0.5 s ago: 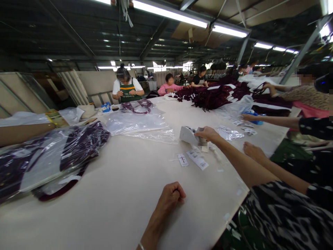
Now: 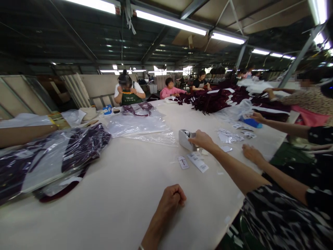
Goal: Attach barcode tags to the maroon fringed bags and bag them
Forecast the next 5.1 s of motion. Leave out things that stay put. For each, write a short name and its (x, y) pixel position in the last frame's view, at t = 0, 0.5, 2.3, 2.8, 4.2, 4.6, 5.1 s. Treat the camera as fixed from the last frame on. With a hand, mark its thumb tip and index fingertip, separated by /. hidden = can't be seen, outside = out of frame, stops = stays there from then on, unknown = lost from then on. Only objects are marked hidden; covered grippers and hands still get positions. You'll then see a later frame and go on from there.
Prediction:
grey tape dispenser: (188, 141) (192, 150) stops
clear packet of barcode tags: hidden hidden hidden (185, 170) hidden (185, 160) (188, 163)
left hand: (178, 200)/(184, 200) (178, 199)/(184, 199) (180, 197)/(183, 190) (178, 184)/(175, 178) (179, 184)/(178, 184) stops
right hand: (190, 140)/(196, 135) (200, 160)/(200, 151) unknown

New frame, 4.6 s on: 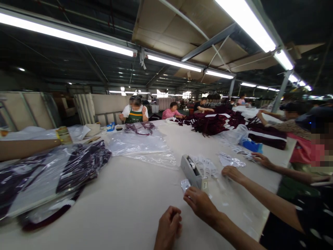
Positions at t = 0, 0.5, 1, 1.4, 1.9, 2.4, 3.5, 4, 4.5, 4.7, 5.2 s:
grey tape dispenser: (193, 173) (193, 173) (193, 173) (193, 173) (193, 173) (193, 173) (193, 173) (192, 174) (193, 173) (195, 170) (202, 165)
left hand: (179, 214)/(179, 215) (180, 215)/(180, 216) (181, 222)/(182, 222) (180, 223)/(183, 224) (179, 222)/(182, 217) unknown
right hand: (183, 196)/(184, 200) (189, 218)/(183, 216) (189, 218)/(184, 215) (216, 170)/(215, 173) outside outside unknown

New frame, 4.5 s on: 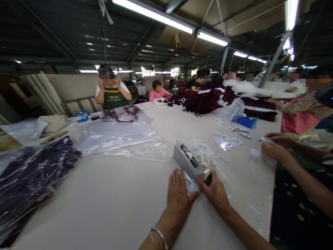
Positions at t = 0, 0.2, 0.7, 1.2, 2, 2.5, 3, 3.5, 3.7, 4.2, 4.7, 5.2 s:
grey tape dispenser: (191, 164) (193, 160) (201, 152) (201, 154) stops
left hand: (195, 191)/(182, 172) (198, 185)/(185, 168) (207, 173)/(193, 159) (187, 178)/(176, 165) (191, 180)/(181, 167) (195, 201)/(184, 179) outside/(214, 244) outside outside outside outside outside
right hand: (199, 176)/(204, 167) (203, 174)/(207, 165) (212, 163)/(215, 157) (211, 165)/(215, 159) (221, 196)/(215, 187) (240, 204)/(233, 201) (216, 192)/(214, 183) (257, 216)/(255, 215) outside outside outside outside

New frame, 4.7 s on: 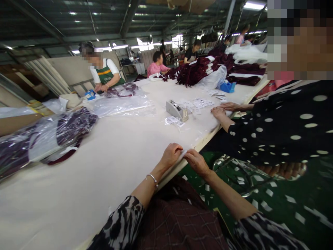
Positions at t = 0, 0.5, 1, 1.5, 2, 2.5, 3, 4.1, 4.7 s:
scrap of clear tape: hidden hidden (194, 147) (201, 140) (202, 140) (202, 139) (210, 147) (201, 136) (188, 146)
left hand: (179, 151)/(183, 151) (180, 151)/(183, 152) (180, 151)/(183, 152) (179, 151)/(183, 152) (179, 151)/(183, 152) (180, 151)/(183, 152) (182, 152)/(184, 153) (188, 157)/(190, 157) (188, 151)/(190, 151)
right hand: (185, 157)/(182, 158) (197, 155)/(199, 157) (192, 147)/(196, 147) (202, 140)/(205, 140) (205, 140)/(209, 143) (201, 139)/(205, 139) (213, 144)/(216, 144) (200, 138)/(204, 140) (189, 149)/(191, 148)

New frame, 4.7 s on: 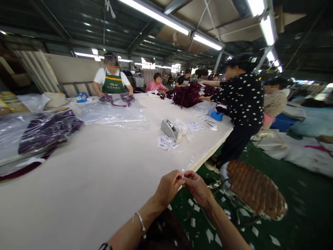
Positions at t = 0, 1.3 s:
scrap of clear tape: (183, 173) (186, 141)
left hand: (182, 179)/(184, 179) (186, 189)/(185, 186)
right hand: (184, 177)/(186, 175) (187, 141)/(187, 139)

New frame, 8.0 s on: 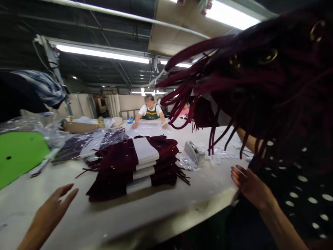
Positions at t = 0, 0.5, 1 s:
right hand: (244, 171)/(238, 167) (179, 212)/(173, 215) unknown

